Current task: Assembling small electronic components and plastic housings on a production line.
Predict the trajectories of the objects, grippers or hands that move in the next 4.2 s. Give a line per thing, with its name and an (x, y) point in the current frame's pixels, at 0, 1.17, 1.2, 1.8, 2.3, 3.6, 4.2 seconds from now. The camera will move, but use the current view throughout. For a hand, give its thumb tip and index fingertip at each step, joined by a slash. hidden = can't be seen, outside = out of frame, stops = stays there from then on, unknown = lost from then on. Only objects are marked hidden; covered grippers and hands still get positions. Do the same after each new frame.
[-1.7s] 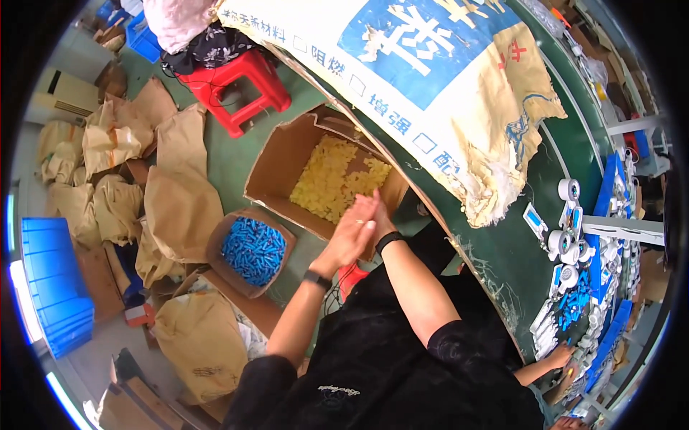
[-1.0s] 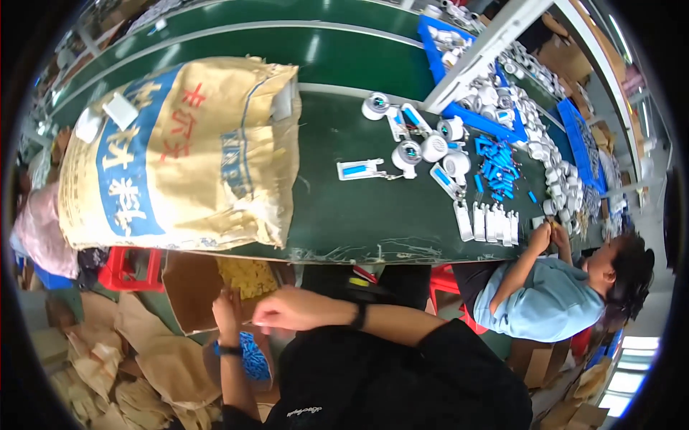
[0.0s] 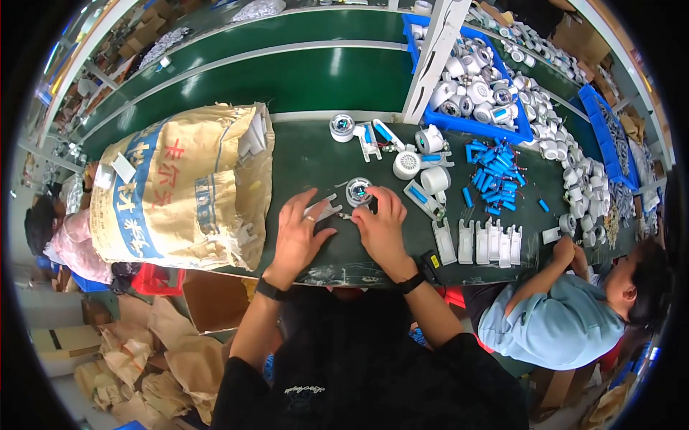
white mini fan assembly with battery handle: (358, 192) (355, 195) (354, 195) (351, 195) (313, 174) (296, 80) (274, 98)
white mini fan assembly with battery handle: (342, 127) (342, 127) (342, 127) (342, 127) hidden (340, 131) (301, 190)
left hand: (330, 229)/(326, 204) (337, 223)/(339, 219) (337, 223)/(340, 219) (326, 228)/(327, 205) (288, 126)/(290, 113) (298, 88)/(284, 80) (289, 180)/(310, 184)
right hand: (357, 218)/(359, 212) (350, 228)/(349, 220) (351, 229)/(349, 220) (350, 224)/(350, 217) (322, 135)/(325, 127) (342, 147)/(346, 118) (344, 217)/(345, 185)

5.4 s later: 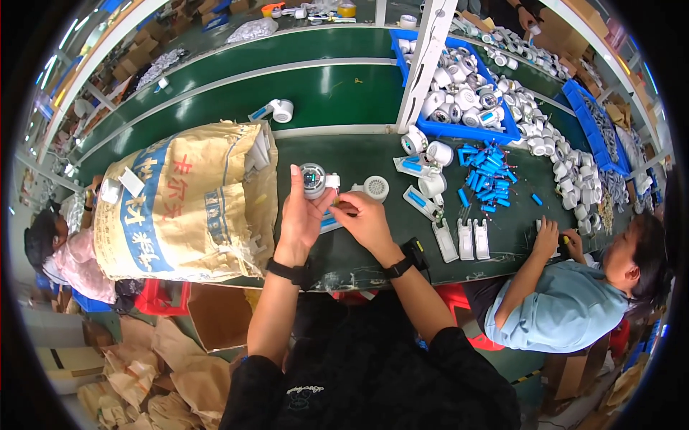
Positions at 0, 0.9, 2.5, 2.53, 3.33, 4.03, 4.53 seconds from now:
white mini fan assembly with battery handle: (312, 180) (317, 175) (317, 174) (317, 174) (304, 92) (297, 89) (270, 87)
white mini fan assembly with battery handle: (375, 189) (375, 189) (375, 189) (375, 189) (354, 161) (357, 106) (355, 104)
left hand: (290, 168)/(319, 174) (298, 163)/(323, 169) (302, 164)/(328, 169) (302, 164)/(328, 169) (302, 85)/(321, 100) (306, 86)/(293, 103) (331, 114)/(332, 109)
right hand: (335, 208)/(338, 197) (342, 205)/(345, 194) (344, 205)/(348, 195) (344, 205)/(348, 194) (350, 155)/(358, 125) (355, 118)/(365, 97) (362, 95)/(365, 101)

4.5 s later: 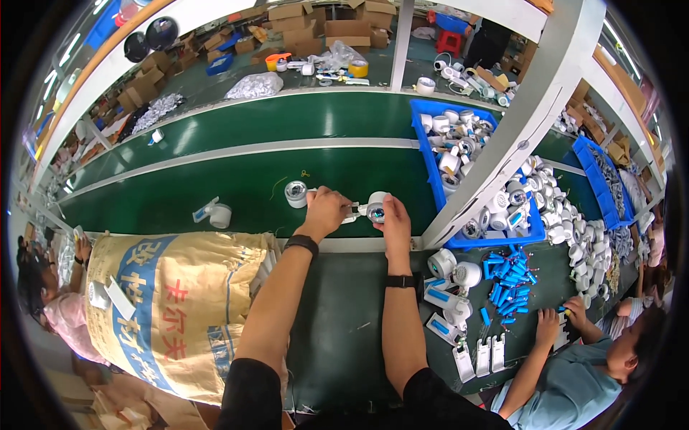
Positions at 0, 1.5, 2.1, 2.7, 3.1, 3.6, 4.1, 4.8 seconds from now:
white mini fan assembly with battery handle: (378, 207) (364, 207) (362, 206) (349, 205) stops
white mini fan assembly with battery handle: (442, 262) (442, 262) (442, 262) (442, 262) (440, 258) (377, 259) (318, 294) (310, 293)
left hand: (347, 212)/(348, 205) (330, 214)/(334, 210) (328, 213)/(331, 208) (318, 194)/(327, 181) (435, 271)/(416, 248) (388, 265)/(366, 244) (327, 296)/(306, 277) (343, 284)/(350, 288)
right hand: (385, 196)/(386, 197) (373, 194)/(369, 199) (369, 193)/(367, 197) (359, 220)/(372, 210) (403, 360)/(406, 348) (436, 335)/(442, 323) (384, 295)/(377, 274) (376, 302)/(373, 286)

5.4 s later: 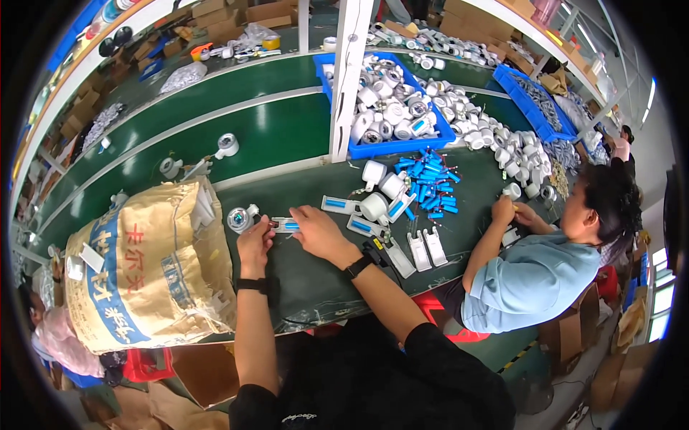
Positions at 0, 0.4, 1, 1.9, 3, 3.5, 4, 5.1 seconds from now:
white mini fan assembly with battery handle: (239, 219) (238, 220) (235, 222) (235, 222) (209, 149) stops
white mini fan assembly with battery handle: (374, 206) (374, 206) (374, 206) (374, 206) (374, 206) (368, 216) (358, 221) (314, 210)
left hand: (265, 216)/(269, 221) (265, 216)/(268, 221) (266, 215)/(269, 221) (267, 215)/(270, 221) (259, 151)/(255, 156) (340, 259)/(332, 241) (322, 269)/(313, 258) (310, 208)/(303, 197)
right hand: (299, 234)/(295, 215) (373, 229)/(375, 214) (351, 255)/(346, 244) (341, 267)/(335, 261) (388, 234)/(393, 219) (355, 253)/(360, 231) (332, 258)/(336, 239) (323, 245)/(311, 245)

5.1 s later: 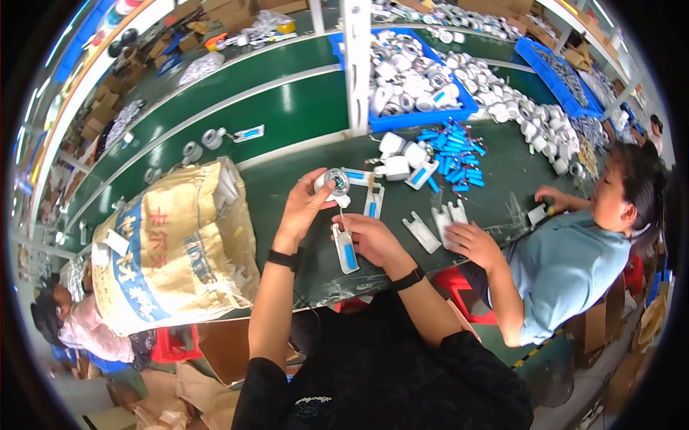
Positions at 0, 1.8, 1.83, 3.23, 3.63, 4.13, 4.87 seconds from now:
white mini fan assembly with battery handle: (335, 183) (264, 111) (263, 110) (198, 135) stops
white mini fan assembly with battery handle: (395, 168) (395, 168) (395, 168) (391, 170) (342, 182) (296, 179) (295, 182)
left hand: (332, 182)/(326, 171) (267, 115)/(263, 114) (267, 114)/(262, 113) (370, 178)/(365, 179) (326, 174)/(334, 175) (283, 182)/(297, 182) (283, 185)/(294, 185)
right hand: (346, 219)/(334, 220) (289, 132)/(291, 133) (289, 130)/(291, 130) (392, 189)/(405, 162) (348, 202)/(362, 164) (314, 222)/(317, 204) (316, 218)/(316, 207)

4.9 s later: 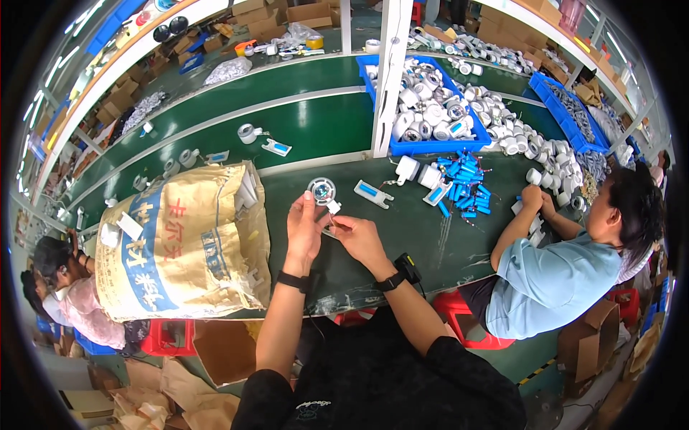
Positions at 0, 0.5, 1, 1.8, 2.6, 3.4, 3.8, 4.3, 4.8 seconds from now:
white mini fan assembly with battery handle: (321, 191) (323, 192) (324, 190) (290, 113) (272, 123) stops
white mini fan assembly with battery handle: (407, 169) (407, 169) (407, 169) (405, 171) (333, 181) (321, 191) (312, 182) (314, 174) (301, 161)
left hand: (306, 193)/(315, 195) (308, 194)/(316, 194) (309, 191)/(318, 192) (277, 108)/(286, 116) (327, 178)/(336, 170) (307, 195)/(318, 179) (291, 182)/(316, 171) (292, 175)/(316, 164) (280, 164)/(296, 152)
right hand: (333, 229)/(334, 219) (333, 230)/(334, 219) (334, 230)/(334, 219) (407, 190)/(412, 161) (349, 213)/(362, 179) (330, 215)/(341, 203) (333, 228)/(341, 211) (331, 210)/(338, 198) (327, 193)/(332, 183)

